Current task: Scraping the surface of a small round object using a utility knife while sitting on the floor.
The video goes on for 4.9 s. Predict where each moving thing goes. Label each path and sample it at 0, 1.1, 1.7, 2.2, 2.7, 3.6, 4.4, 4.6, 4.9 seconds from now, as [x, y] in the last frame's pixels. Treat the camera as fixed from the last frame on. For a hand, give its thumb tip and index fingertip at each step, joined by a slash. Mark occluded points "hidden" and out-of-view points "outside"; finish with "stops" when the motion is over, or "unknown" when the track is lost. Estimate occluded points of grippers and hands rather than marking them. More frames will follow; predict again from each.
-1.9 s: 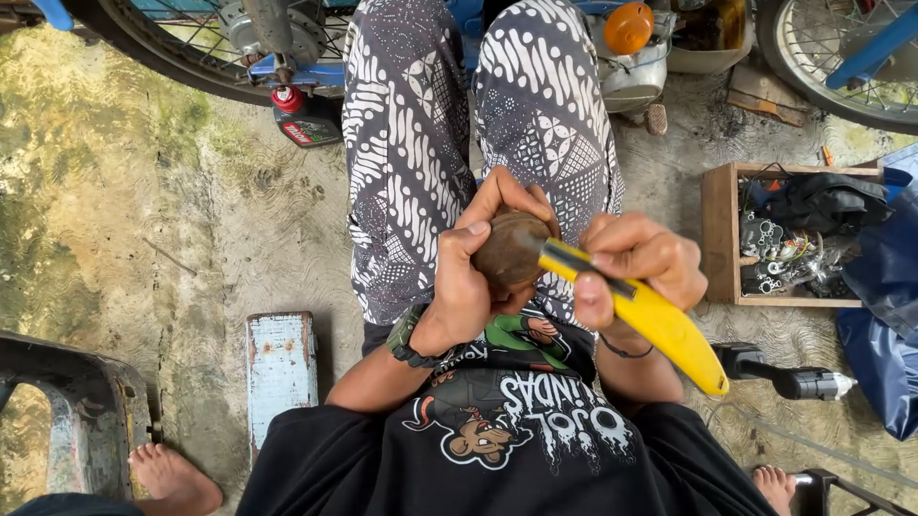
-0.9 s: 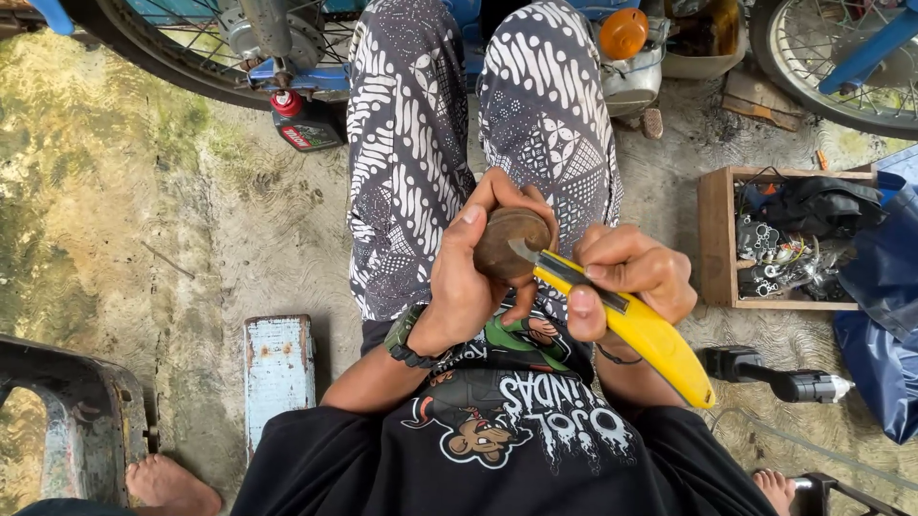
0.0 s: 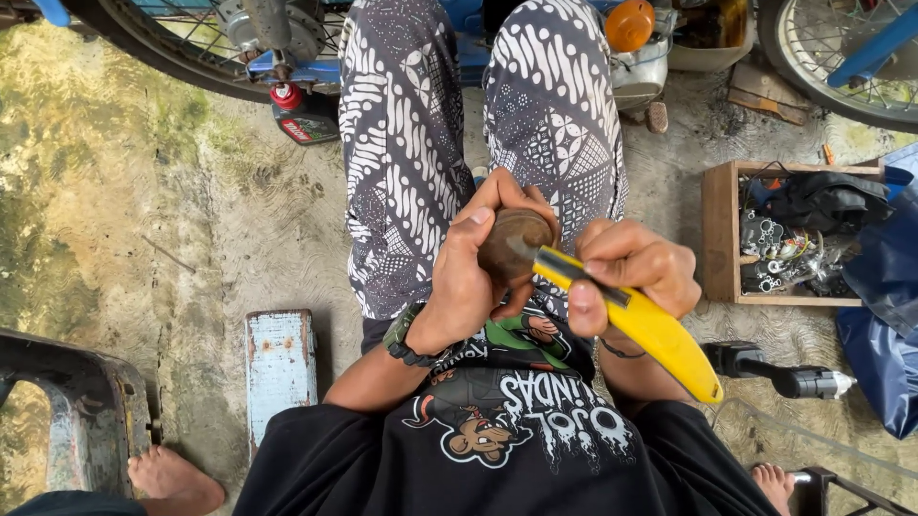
right hand: [571, 283]/[586, 273] [576, 260]/[596, 270] [562, 276]/[587, 279] [561, 275]/[584, 279] [567, 272]/[591, 278] [567, 263]/[594, 269] [565, 267]/[591, 271] [557, 282]/[587, 282] [559, 280]/[587, 283]

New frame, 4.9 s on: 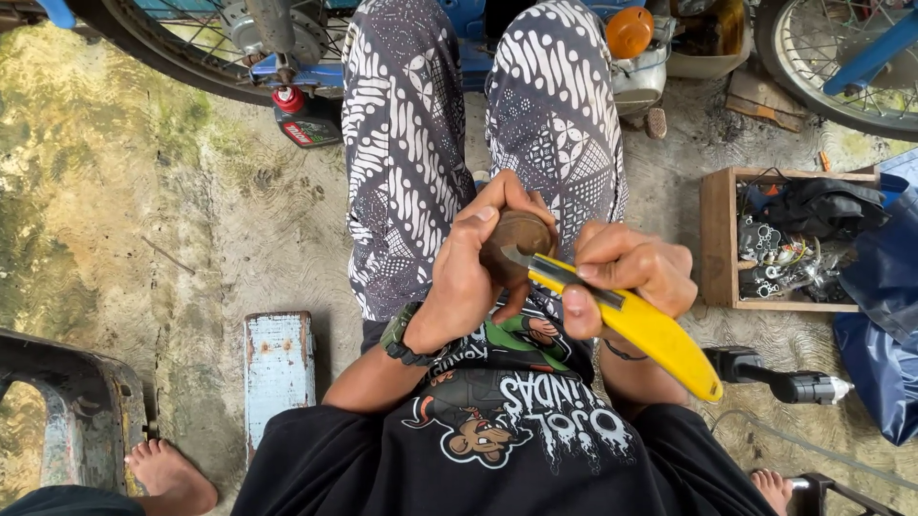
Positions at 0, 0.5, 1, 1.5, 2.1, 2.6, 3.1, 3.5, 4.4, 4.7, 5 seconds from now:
round brown metal part: [516, 245] [517, 243] [507, 213] [497, 182] [489, 174] [503, 176] [506, 189] [505, 191] [503, 195] [510, 204] [521, 209]
yellow utility knife: [631, 315] [626, 319] [653, 289] [585, 235] [565, 211] [571, 194] [571, 206] [569, 214] [562, 223] [567, 234] [577, 237]
left hand: [493, 205]/[539, 218] [493, 201]/[539, 214] [477, 191]/[529, 170] [460, 155]/[518, 145] [458, 155]/[501, 137] [471, 153]/[508, 138] [476, 163]/[514, 158] [475, 166]/[511, 163] [469, 177]/[504, 169] [476, 183]/[512, 177] [488, 187]/[526, 180]
right hand: [560, 279]/[588, 282] [554, 284]/[582, 283] [621, 277]/[633, 250] [557, 349]/[590, 179] [539, 200]/[555, 183] [534, 186]/[545, 174] [529, 189]/[549, 189] [524, 198]/[547, 202] [518, 206]/[535, 214] [524, 217]/[538, 220] [532, 218]/[547, 218]

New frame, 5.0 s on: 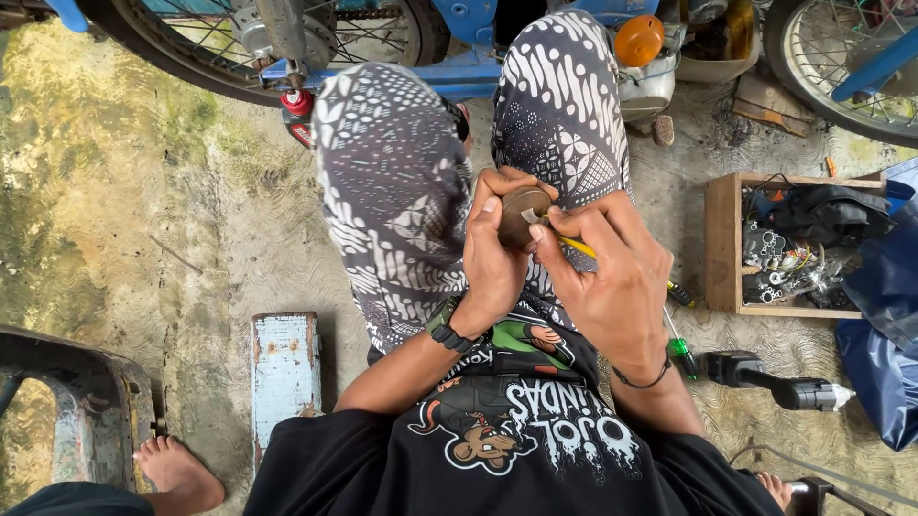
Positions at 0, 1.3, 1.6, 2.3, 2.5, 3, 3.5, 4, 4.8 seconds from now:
round brown metal part: [525, 218] [490, 221] [484, 207] [526, 190] [551, 181] [571, 201] [562, 203] [567, 192] [579, 171]
yellow utility knife: [581, 247] [678, 229] [659, 233] [677, 230] [681, 224] [642, 236] [647, 218] [665, 210] [699, 215]
left hand: [493, 196]/[531, 188] [442, 199]/[492, 182] [419, 192]/[477, 167] [465, 160]/[524, 136] [506, 149]/[554, 132] [545, 179]/[580, 156] [565, 240]/[546, 158] [594, 234]/[576, 138] [611, 198]/[592, 125]
right hand: [537, 227]/[552, 228] [644, 196]/[653, 200] [617, 205]/[629, 206] [625, 200]/[635, 194] [619, 203]/[645, 189] [582, 213]/[616, 209] [587, 191]/[622, 188] [603, 178]/[640, 177] [608, 182]/[620, 176]

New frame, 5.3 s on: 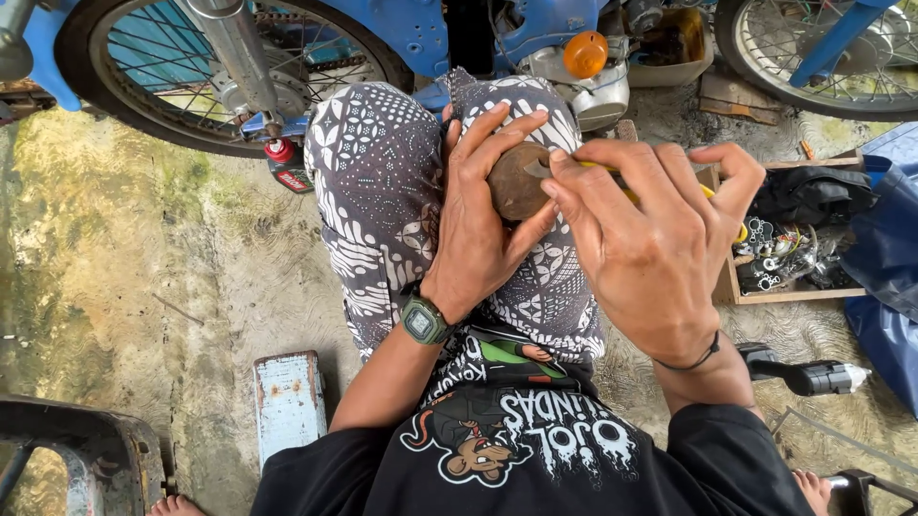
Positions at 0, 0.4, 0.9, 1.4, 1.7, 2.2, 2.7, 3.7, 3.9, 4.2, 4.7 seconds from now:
round brown metal part: [522, 181] [522, 183] [524, 181] [532, 179] [534, 178] [529, 176] [530, 176] [524, 176] [527, 176] [525, 180] [517, 200]
yellow utility knife: [634, 195] [637, 189] [634, 211] [636, 194] [638, 192] [660, 189] [656, 198] [658, 184] [659, 186] [652, 199] [636, 211]
left hand: [567, 199]/[522, 136] [565, 203]/[524, 141] [568, 198]/[520, 140] [576, 197]/[531, 142] [579, 195]/[535, 138] [572, 189]/[531, 133] [574, 193]/[532, 135] [573, 192]/[533, 133] [579, 191]/[537, 134] [574, 192]/[534, 142] [560, 216]/[518, 161]
right hand: [553, 168]/[555, 159] [556, 163]/[558, 154] [565, 181]/[554, 171] [563, 163]/[559, 158] [566, 161]/[561, 159] [574, 172]/[565, 163] [578, 176]/[563, 173] [574, 171]/[568, 158] [576, 170]/[568, 163] [583, 190]/[566, 168] [565, 199]/[554, 176]

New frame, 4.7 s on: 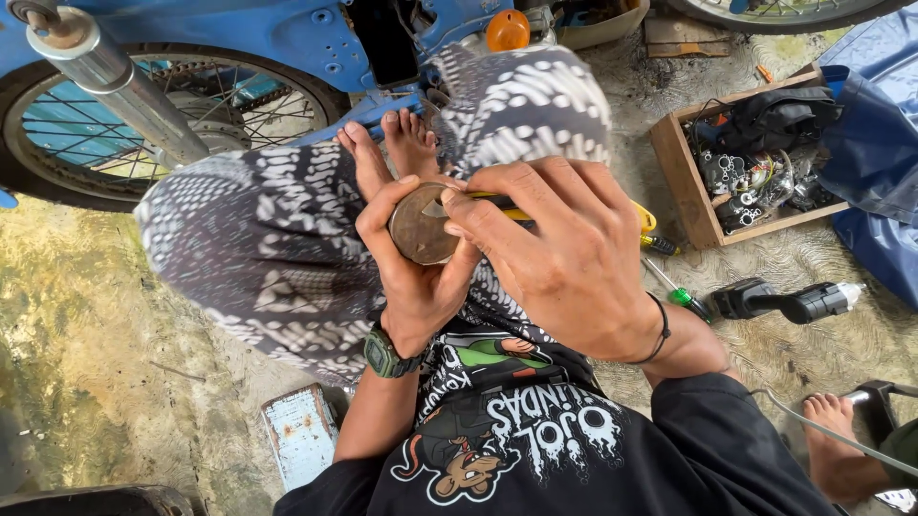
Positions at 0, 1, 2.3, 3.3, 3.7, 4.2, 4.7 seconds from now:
round brown metal part: [427, 224] [414, 186] [409, 187] [407, 192] [404, 194] stops
yellow utility knife: [536, 212] [515, 196] [499, 187] [496, 192] [490, 194] [488, 197] [484, 204]
left hand: [477, 227]/[416, 186] [378, 185]/[411, 143] [374, 181]/[409, 153] [372, 183]/[405, 154] [371, 188]/[404, 158] [365, 187]/[401, 161] [364, 187]/[396, 156]
right hand: [468, 215]/[446, 197] [441, 196]/[456, 183] [431, 197]/[442, 195] [425, 198]/[442, 201] [423, 192]/[440, 195] [417, 194]/[434, 195] [419, 203]/[436, 207]

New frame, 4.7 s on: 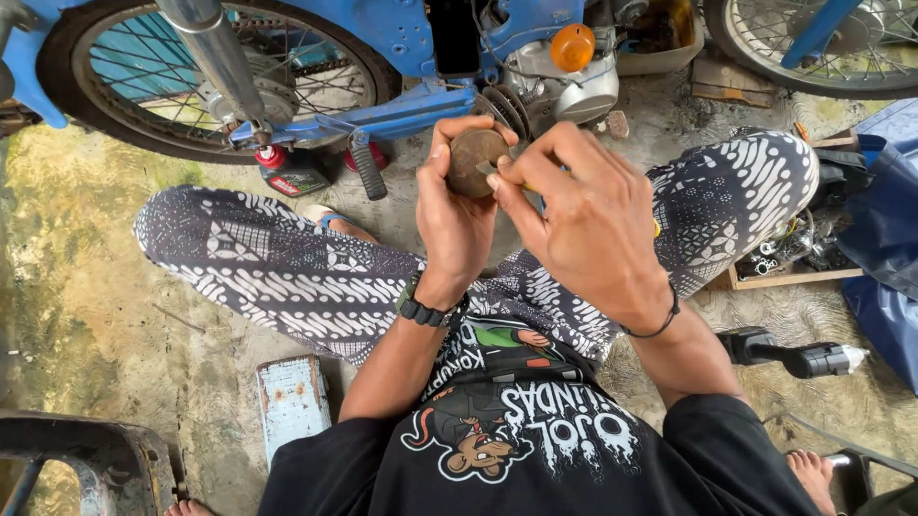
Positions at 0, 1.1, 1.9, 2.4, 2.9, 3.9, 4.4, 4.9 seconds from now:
round brown metal part: [476, 162] [490, 159] [498, 164] [505, 161] [496, 132] [493, 102] [502, 115] [494, 131]
yellow utility knife: [562, 189] [565, 176] [570, 188] [570, 189] [557, 160] [551, 126] [555, 146] [549, 168]
left hand: [444, 151]/[484, 127] [460, 143]/[502, 127] [472, 149]/[512, 134] [483, 145]/[524, 129] [468, 120]/[515, 93] [468, 90]/[513, 72] [475, 107]/[516, 85] [464, 128]/[503, 98]
right hand: [498, 176]/[514, 183] [515, 158]/[528, 161] [523, 168]/[537, 170] [524, 168]/[537, 173] [513, 142]/[523, 139] [512, 113]/[524, 103] [514, 129]/[529, 123] [507, 145]/[522, 146]

